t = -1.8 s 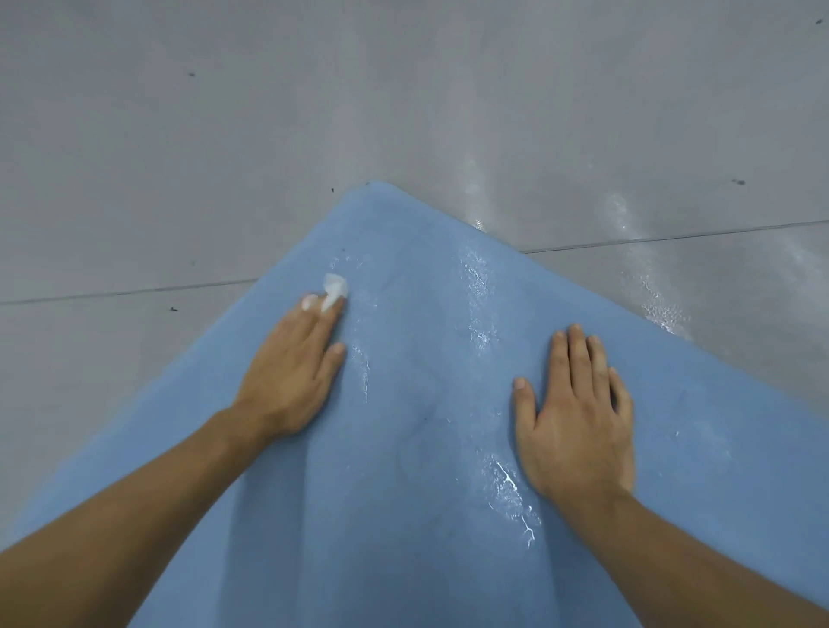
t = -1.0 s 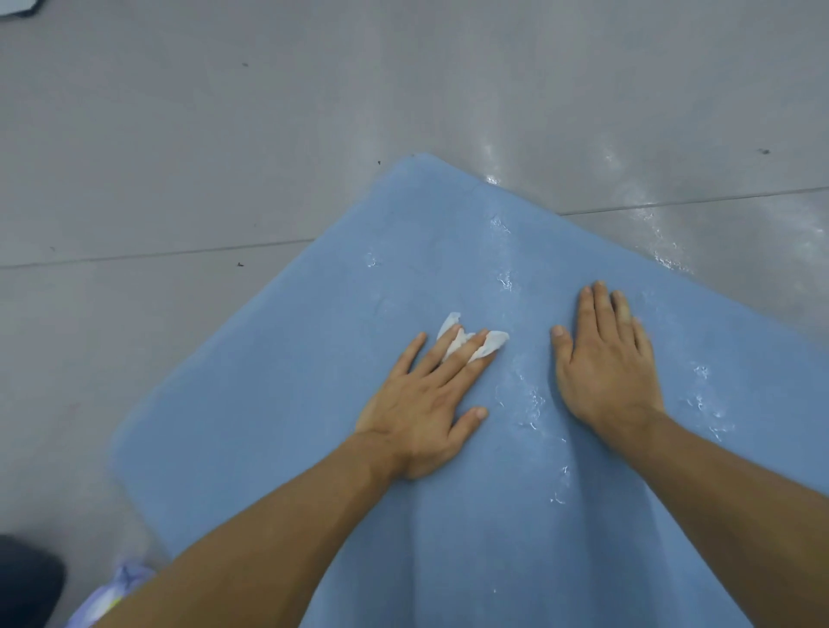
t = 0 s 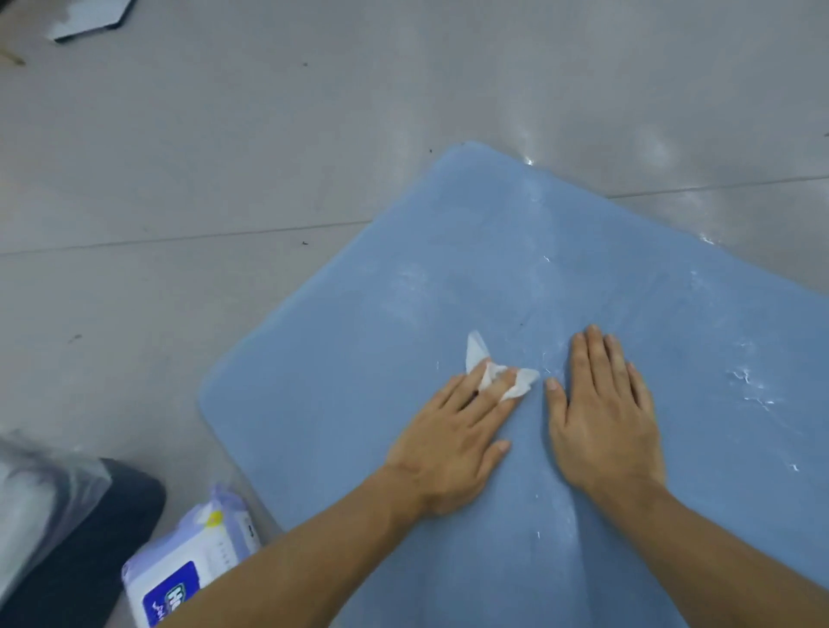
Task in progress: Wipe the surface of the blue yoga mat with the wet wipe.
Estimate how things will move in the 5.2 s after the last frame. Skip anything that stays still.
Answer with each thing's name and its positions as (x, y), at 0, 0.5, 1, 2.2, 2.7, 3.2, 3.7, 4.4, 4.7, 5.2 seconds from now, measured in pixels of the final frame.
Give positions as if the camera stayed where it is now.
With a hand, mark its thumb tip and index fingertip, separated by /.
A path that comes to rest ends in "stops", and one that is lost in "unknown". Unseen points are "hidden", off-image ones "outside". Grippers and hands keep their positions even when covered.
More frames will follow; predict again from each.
white wet wipe: (497, 370) (313, 307) (418, 382) (249, 341) (422, 423) (303, 342) (475, 544) (364, 512) (531, 581) (443, 398)
left hand: (501, 436)/(514, 381) (329, 345)/(320, 306) (414, 439)/(423, 386) (265, 381)/(247, 348) (443, 503)/(443, 433) (318, 382)/(296, 350) outside/(478, 560) (394, 606)/(378, 525) outside/(522, 595) (463, 476)/(453, 411)
right hand: (560, 381)/(592, 342) (561, 382)/(594, 341) (560, 382)/(593, 340) (535, 427)/(572, 377) (520, 534)/(535, 469) (598, 617)/(624, 541) (600, 622)/(626, 544) (601, 622)/(629, 545) (604, 621)/(630, 544) (607, 619)/(630, 543)

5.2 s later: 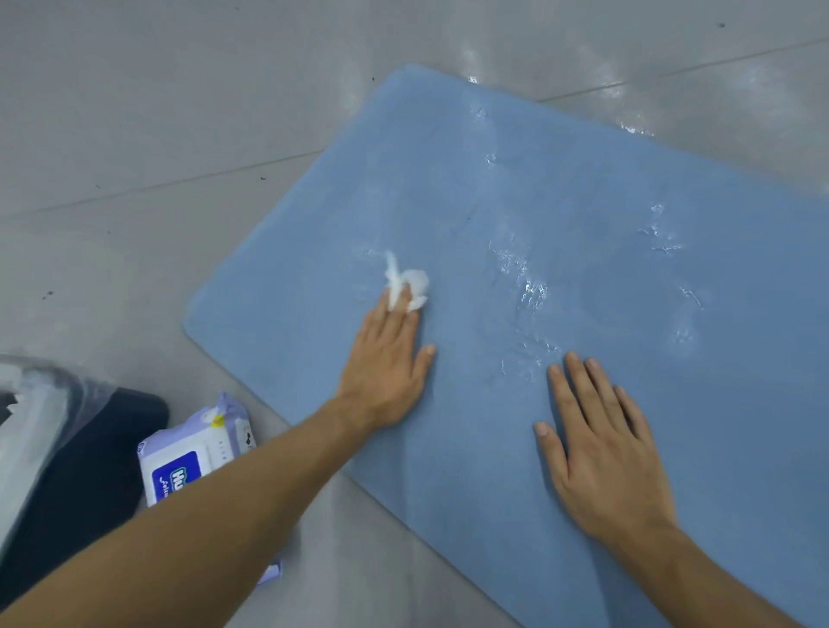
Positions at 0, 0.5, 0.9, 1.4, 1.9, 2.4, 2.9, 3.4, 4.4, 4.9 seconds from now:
white wet wipe: (405, 285) (477, 283) (490, 248) (495, 306) (602, 285) (437, 341) (601, 461) (342, 291) (431, 286) (657, 495)
left hand: (430, 345)/(416, 298) (463, 340)/(468, 295) (497, 304)/(497, 256) (482, 352)/(496, 308) (588, 333)/(601, 290) (421, 358)/(433, 325) (582, 527)/(609, 466) (340, 320)/(331, 299) (433, 335)/(415, 299) (605, 527)/(637, 491)
right hand: (552, 424)/(566, 369) (564, 420)/(577, 368) (562, 422)/(575, 369) (651, 437)/(674, 385) (707, 460)/(747, 411) (707, 461)/(744, 411) (709, 463)/(748, 413) (708, 461)/(747, 413) (737, 480)/(772, 429) (769, 482)/(796, 437)

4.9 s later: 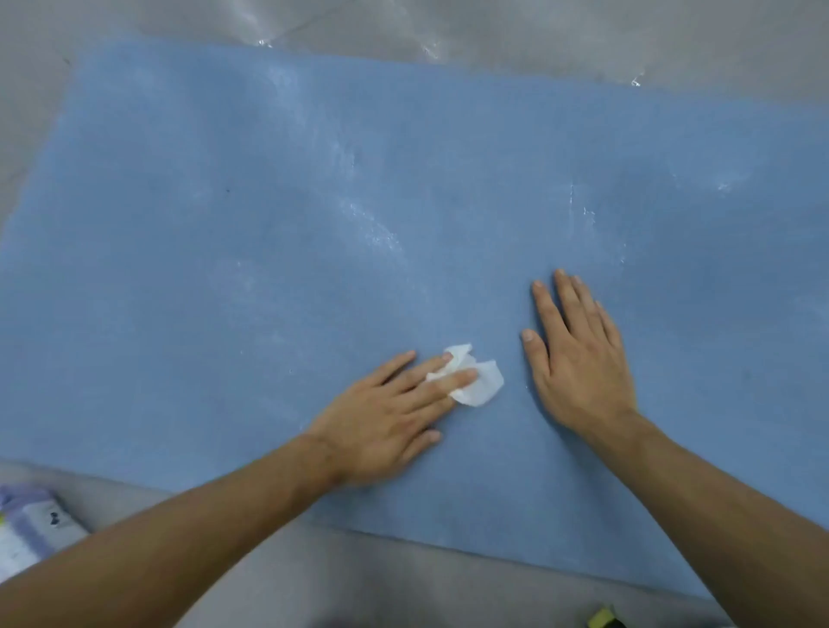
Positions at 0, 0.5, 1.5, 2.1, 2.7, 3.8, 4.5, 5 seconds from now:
white wet wipe: (466, 377) (363, 188) (457, 202) (338, 134) (317, 199) (280, 217) (437, 319) (189, 233)
left hand: (435, 423)/(454, 381) (379, 247)/(379, 200) (448, 261)/(465, 210) (365, 183)/(350, 142) (303, 225)/(302, 202) (285, 251)/(268, 213) (424, 389)/(426, 328) (225, 275)/(188, 244)

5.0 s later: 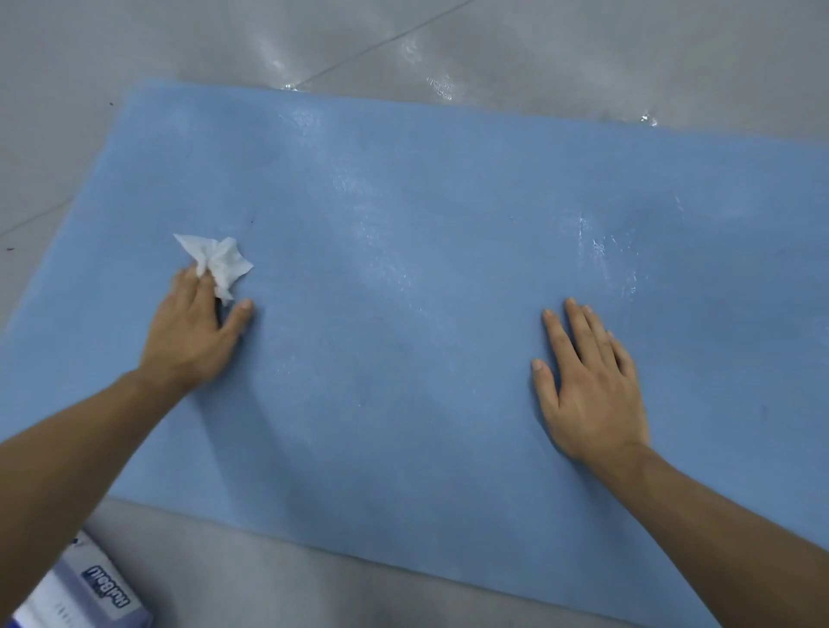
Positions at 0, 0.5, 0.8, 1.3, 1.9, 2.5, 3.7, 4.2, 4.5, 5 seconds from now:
white wet wipe: (216, 262) (450, 367) (289, 285) (395, 263) (267, 242) (458, 363) (400, 367) (279, 314) (440, 401) (238, 350)
left hand: (247, 301)/(214, 271) (450, 445)/(448, 385) (304, 342)/(294, 284) (417, 330)/(409, 283) (261, 279)/(250, 252) (446, 433)/(442, 376) (394, 429)/(387, 374) (323, 381)/(284, 329) (446, 495)/(435, 424) (239, 391)/(218, 359)

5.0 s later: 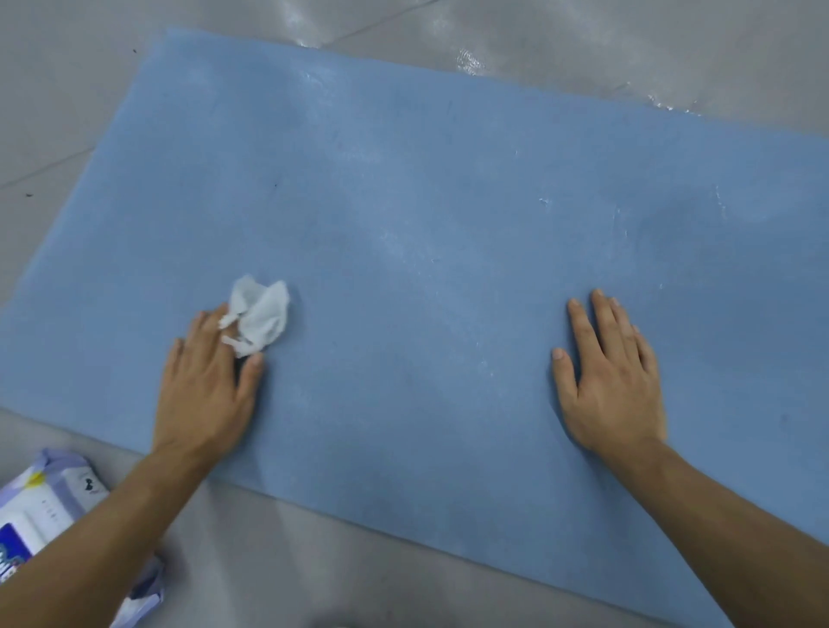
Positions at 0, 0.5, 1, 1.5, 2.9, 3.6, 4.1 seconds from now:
white wet wipe: (255, 313) (412, 376) (233, 352) (422, 417) (255, 317) (405, 277) (340, 213)
left hand: (255, 355)/(235, 322) (425, 473)/(414, 400) (240, 413)/(210, 366) (443, 520)/(436, 447) (282, 378)/(256, 333) (394, 318)/(385, 279) (374, 266)/(337, 213)
right hand: (566, 350)/(584, 302) (535, 360)/(566, 315) (528, 368)/(561, 321) (520, 386)/(549, 335) (517, 388)/(547, 335) (521, 386)/(546, 334) (538, 302)/(560, 258)

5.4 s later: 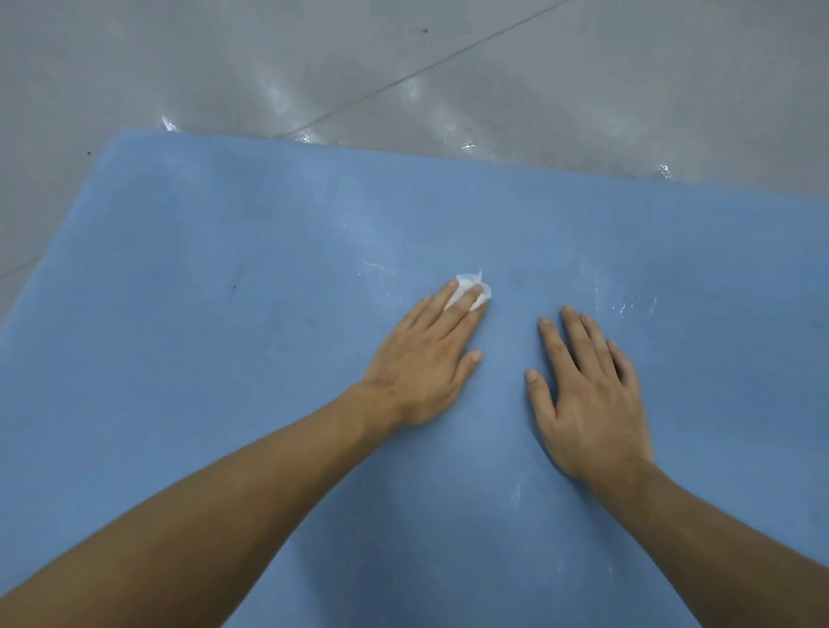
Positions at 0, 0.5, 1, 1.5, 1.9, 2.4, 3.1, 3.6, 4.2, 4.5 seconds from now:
white wet wipe: (470, 291) (381, 259) (400, 235) (462, 281) (330, 209) (493, 184) (434, 155) (404, 162) (431, 171) (459, 207)
left hand: (474, 348)/(477, 293) (378, 281)/(365, 239) (404, 287)/(385, 250) (440, 296)/(434, 255) (330, 224)/(289, 196) (485, 229)/(487, 189) (459, 187)/(447, 149) (386, 192)/(397, 162) (441, 218)/(435, 183) (444, 247)/(464, 213)
right hand: (541, 372)/(555, 322) (538, 372)/(551, 324) (538, 373)/(551, 323) (548, 298)/(553, 262) (526, 265)/(542, 223) stops

